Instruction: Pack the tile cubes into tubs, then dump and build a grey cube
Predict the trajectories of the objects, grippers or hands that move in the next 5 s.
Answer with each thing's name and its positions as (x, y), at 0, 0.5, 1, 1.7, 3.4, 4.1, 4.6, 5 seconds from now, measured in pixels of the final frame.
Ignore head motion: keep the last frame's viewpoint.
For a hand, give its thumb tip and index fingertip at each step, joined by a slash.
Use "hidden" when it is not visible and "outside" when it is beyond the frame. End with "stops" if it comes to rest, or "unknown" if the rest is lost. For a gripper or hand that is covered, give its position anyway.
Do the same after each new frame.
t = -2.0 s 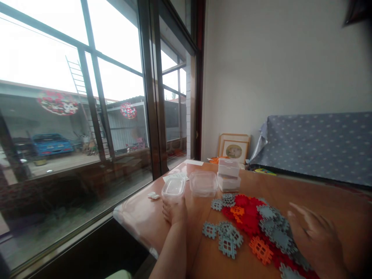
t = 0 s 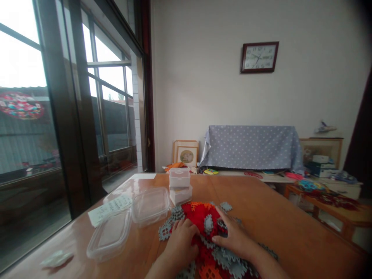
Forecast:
pile of red, grey and orange tiles: (206, 236) (210, 243) (207, 238) (204, 240) (203, 247) (209, 250) (211, 249) (207, 245)
left hand: (193, 250)/(200, 240) (194, 248)/(199, 245) outside/(212, 237) (216, 271)/(208, 242) (200, 238)/(199, 238) (191, 226)/(189, 226) (210, 247)/(200, 224) (202, 240)/(196, 219)
right hand: (217, 238)/(218, 208) (230, 225)/(228, 207) (219, 220)/(221, 203) (201, 218)/(202, 201) (192, 211)/(189, 204) (226, 226)/(221, 214) (237, 248)/(237, 223) (221, 219)/(222, 205)

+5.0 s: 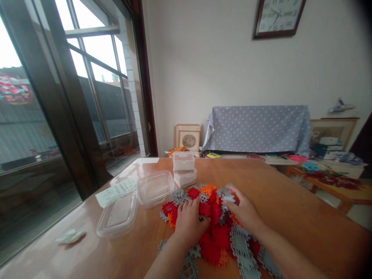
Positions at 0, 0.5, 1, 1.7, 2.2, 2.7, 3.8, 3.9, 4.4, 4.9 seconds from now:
left hand: (208, 220)/(201, 200) (193, 203)/(190, 192) (190, 203)/(194, 196) (199, 213)/(196, 205) (199, 214)/(196, 206) (213, 224)/(203, 201) (206, 217)/(204, 203) (205, 217)/(203, 203) (207, 211)/(200, 197) (203, 214)/(204, 203)
right hand: (227, 200)/(228, 187) (213, 188)/(209, 184) (200, 196)/(198, 183) (197, 189)/(195, 186) (197, 185)/(195, 186) (212, 179)/(210, 182) (198, 187)/(197, 184) (206, 185)/(203, 183) outside/(245, 231) (232, 229)/(224, 208)

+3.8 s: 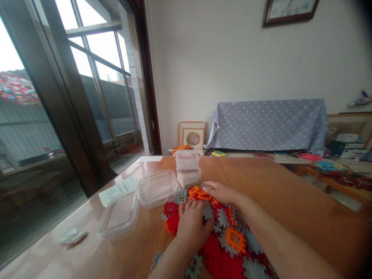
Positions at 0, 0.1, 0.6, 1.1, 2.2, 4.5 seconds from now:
pile of red, grey and orange tiles: (217, 232) (219, 234) (222, 244) (216, 235) (214, 235) (219, 254)
left hand: (211, 221)/(209, 206) (211, 221)/(208, 206) (213, 214)/(205, 199) (208, 218)/(209, 206) (203, 208)/(195, 201) (150, 189)/(136, 187)
right hand: (203, 188)/(201, 185) (211, 187)/(208, 183) outside/(255, 239) (240, 235)/(231, 212) (216, 214)/(219, 194) (231, 208)/(226, 201)

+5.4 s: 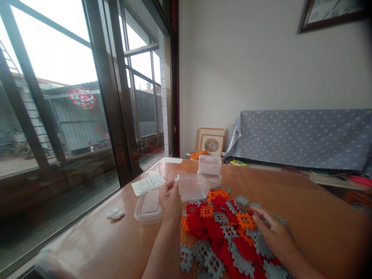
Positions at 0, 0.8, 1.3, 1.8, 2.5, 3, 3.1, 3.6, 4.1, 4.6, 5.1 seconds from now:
clear plastic tub: (191, 189) (238, 217) (243, 211) (239, 211) (241, 217) (243, 217) (241, 212) (238, 202) (242, 195) (241, 200) (241, 199)
clear plastic lid: (191, 182) (239, 209) (245, 203) (243, 195) (254, 186) (235, 184) (227, 185) (204, 177) (182, 187) (183, 187) (186, 189)
left hand: (177, 184)/(175, 181) (219, 200)/(215, 208) (242, 209)/(231, 190) (231, 209)/(225, 191) (215, 206)/(222, 189) (218, 207)/(222, 190) (220, 207)/(219, 188) (198, 188)/(203, 179) (170, 184)/(174, 184) (184, 190)/(177, 185) (182, 193)/(178, 185)
right hand: (255, 217)/(250, 209) (252, 234)/(247, 203) (257, 224)/(251, 201) (272, 208)/(256, 201) (270, 206)/(259, 204) (278, 204)/(271, 196) (282, 210)/(272, 195) (259, 225)/(255, 221) (262, 216)/(260, 213) stops

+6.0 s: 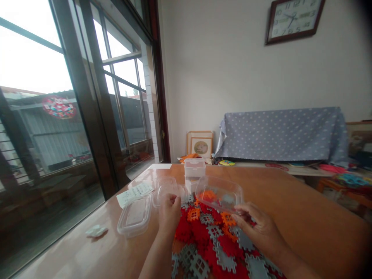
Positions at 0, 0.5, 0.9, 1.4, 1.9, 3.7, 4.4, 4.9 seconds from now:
clear plastic tub: (219, 196) (271, 185) (267, 199) (254, 194) (221, 205) (150, 202) (140, 202) (140, 202)
pile of red, grey and orange tiles: (213, 236) (213, 236) (213, 236) (213, 236) (213, 236) (213, 236) (217, 235) (223, 235)
left hand: (179, 197)/(178, 201) (203, 202)/(201, 208) (208, 208)/(206, 212) (208, 211)/(207, 214) (202, 198)/(204, 200) (180, 197)/(187, 196) (228, 231)/(218, 208) (220, 223)/(219, 212)
right hand: (236, 217)/(234, 213) (278, 200)/(280, 202) (273, 211)/(278, 218) (264, 209)/(267, 213) (242, 221)/(244, 224) (184, 200)/(181, 194) (236, 232)/(231, 210) (245, 213)/(240, 204)

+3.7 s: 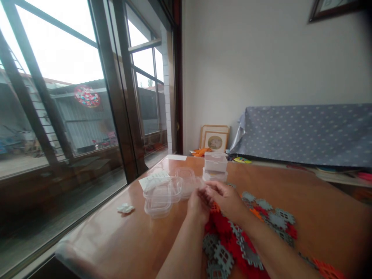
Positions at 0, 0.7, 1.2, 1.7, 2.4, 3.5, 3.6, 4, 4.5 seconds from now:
clear plastic tub: (173, 188) (164, 187) stops
left hand: (201, 188)/(208, 188) (254, 227)/(241, 203) (243, 218)/(242, 207) (252, 222)/(241, 204) (243, 217)/(240, 209) (250, 216)/(243, 203) (253, 220)/(246, 205) (260, 233)/(251, 211) (253, 220)/(250, 214)
right hand: (210, 191)/(205, 184) (260, 229)/(254, 207) (273, 212)/(266, 202) (286, 239)/(293, 224) (265, 222)/(261, 206) (282, 217)/(280, 207) (280, 216)/(275, 207) (288, 216)/(279, 206) outside/(267, 236)

